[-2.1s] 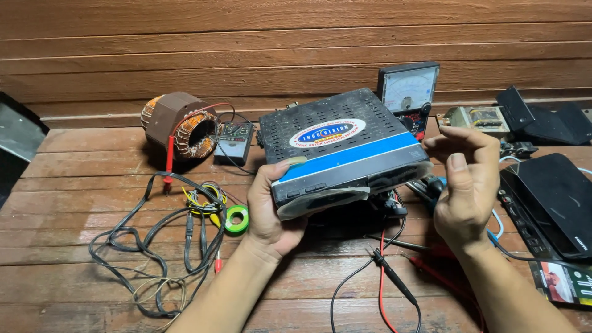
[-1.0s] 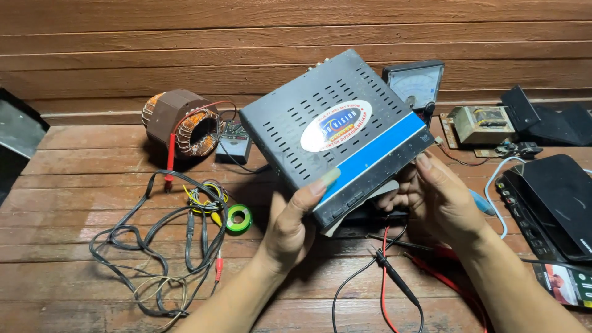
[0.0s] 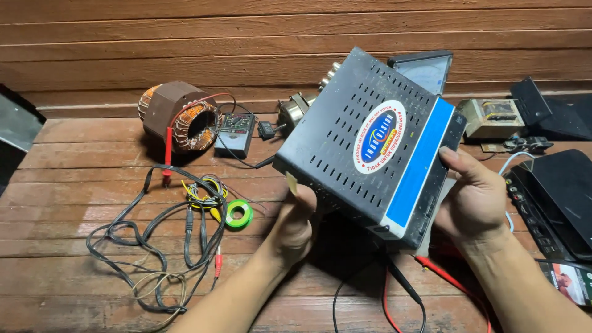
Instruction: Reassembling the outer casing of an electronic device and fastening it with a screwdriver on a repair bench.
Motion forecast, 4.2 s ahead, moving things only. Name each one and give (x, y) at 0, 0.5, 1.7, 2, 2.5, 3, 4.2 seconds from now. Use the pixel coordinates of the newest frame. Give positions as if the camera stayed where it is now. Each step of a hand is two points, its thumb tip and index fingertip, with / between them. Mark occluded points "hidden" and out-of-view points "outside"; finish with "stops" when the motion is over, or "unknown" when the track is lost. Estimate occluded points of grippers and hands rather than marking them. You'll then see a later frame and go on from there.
black Indovision receiver with blue stripe: (372, 150) (378, 160) (358, 152) (358, 153) (349, 152) (346, 151) (339, 162)
left hand: (303, 189)/(332, 147) (319, 181)/(322, 154) (282, 169)/(300, 153) (281, 169)/(300, 154) (264, 152)/(285, 138) (256, 138)/(284, 131) (254, 136)/(273, 129)
right hand: (445, 152)/(413, 138) (444, 142)/(420, 140) (408, 155)/(391, 131) (409, 153)/(393, 136) (427, 159)/(403, 134) (445, 177)/(401, 142) (438, 140)/(416, 149)

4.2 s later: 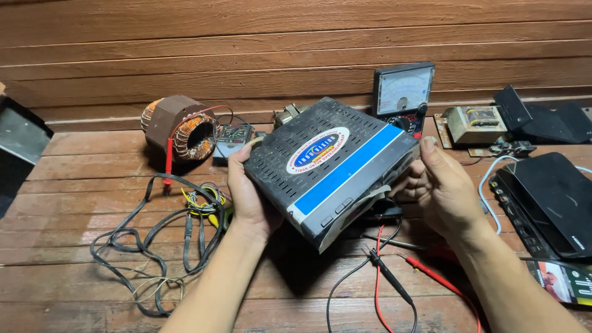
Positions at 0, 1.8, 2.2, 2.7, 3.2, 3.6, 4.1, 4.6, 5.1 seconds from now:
left hand: (249, 146)/(267, 138) (247, 126)/(265, 129) (250, 126)/(268, 127) (242, 153)/(255, 153) (232, 164)/(245, 163) (234, 166)/(247, 166) (240, 167)/(253, 167) stops
right hand: (423, 146)/(403, 155) (381, 195)/(391, 161) (386, 208)/(415, 159) (390, 180)/(405, 159) (380, 190)/(405, 151) (395, 183)/(413, 149) (389, 178)/(402, 156) (380, 200)/(402, 169) (390, 207)/(411, 171)

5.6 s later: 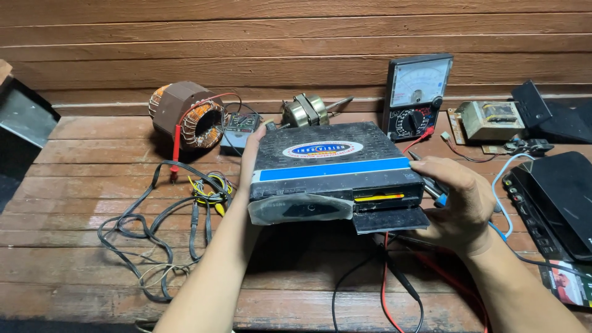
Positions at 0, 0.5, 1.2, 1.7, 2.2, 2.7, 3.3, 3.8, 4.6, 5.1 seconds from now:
left hand: (243, 163)/(255, 162) (245, 161)/(256, 161) (248, 161)/(259, 161) (245, 163)/(257, 163) (240, 165)/(251, 165) (242, 163)/(254, 163) (256, 158)/(266, 158) (265, 159)/(276, 160) (255, 163)/(266, 163) (247, 163)/(258, 165)
right hand: (396, 208)/(424, 165) (393, 210)/(424, 165) (392, 209)/(422, 166) (392, 211)/(424, 165) (393, 216)/(426, 164) (393, 218)/(425, 164) (388, 195)/(411, 164) (392, 192)/(410, 164) (392, 201)/(418, 162) (395, 217)/(425, 163)

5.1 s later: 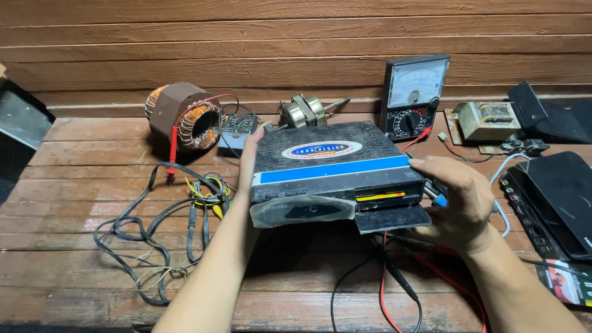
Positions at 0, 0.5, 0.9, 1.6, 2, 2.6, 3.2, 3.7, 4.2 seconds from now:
black Indovision receiver with blue stripe: (334, 169) (332, 169) (333, 168) (333, 173) (333, 174) (336, 170) (349, 166) (350, 166) (347, 160)
left hand: (245, 165)/(256, 167) (246, 165)/(258, 166) (255, 130)/(270, 133) (257, 129)/(274, 131) (256, 129)/(277, 127) (243, 142)/(265, 127) (254, 137)/(281, 126) (255, 135)/(282, 116) (256, 134)/(278, 116)
right hand: (394, 219)/(423, 165) (393, 220)/(424, 164) (390, 218)/(420, 164) (424, 210)/(403, 170) (432, 211)/(403, 170) (415, 155)/(399, 146) (432, 138)/(415, 136) stops

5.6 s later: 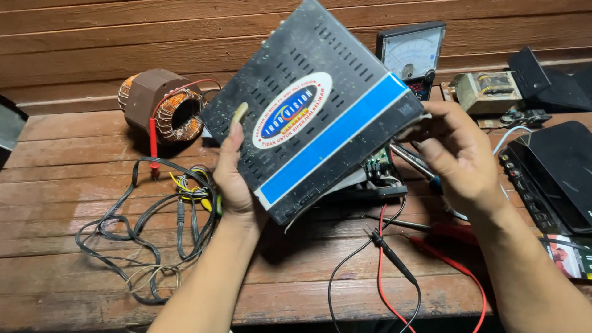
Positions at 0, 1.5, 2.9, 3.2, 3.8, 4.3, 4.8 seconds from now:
black Indovision receiver with blue stripe: (312, 113) (274, 110) (334, 153) (344, 162) (363, 152) (349, 166) (320, 176)
open black receiver with exposed circuit boards: (356, 185) (513, 156) (572, 146) stops
left hand: (237, 127)/(254, 101) (216, 121)/(230, 95) (282, 141)/(293, 120) (288, 146)/(301, 122) (286, 127)/(296, 106) (275, 122)/(281, 113) (243, 118)/(241, 158)
right hand: (429, 146)/(411, 113) (505, 223)/(526, 113) (450, 145)/(446, 97) (406, 152)/(391, 121) (426, 155)/(424, 124) (401, 176)/(414, 137) (370, 226)/(376, 158)

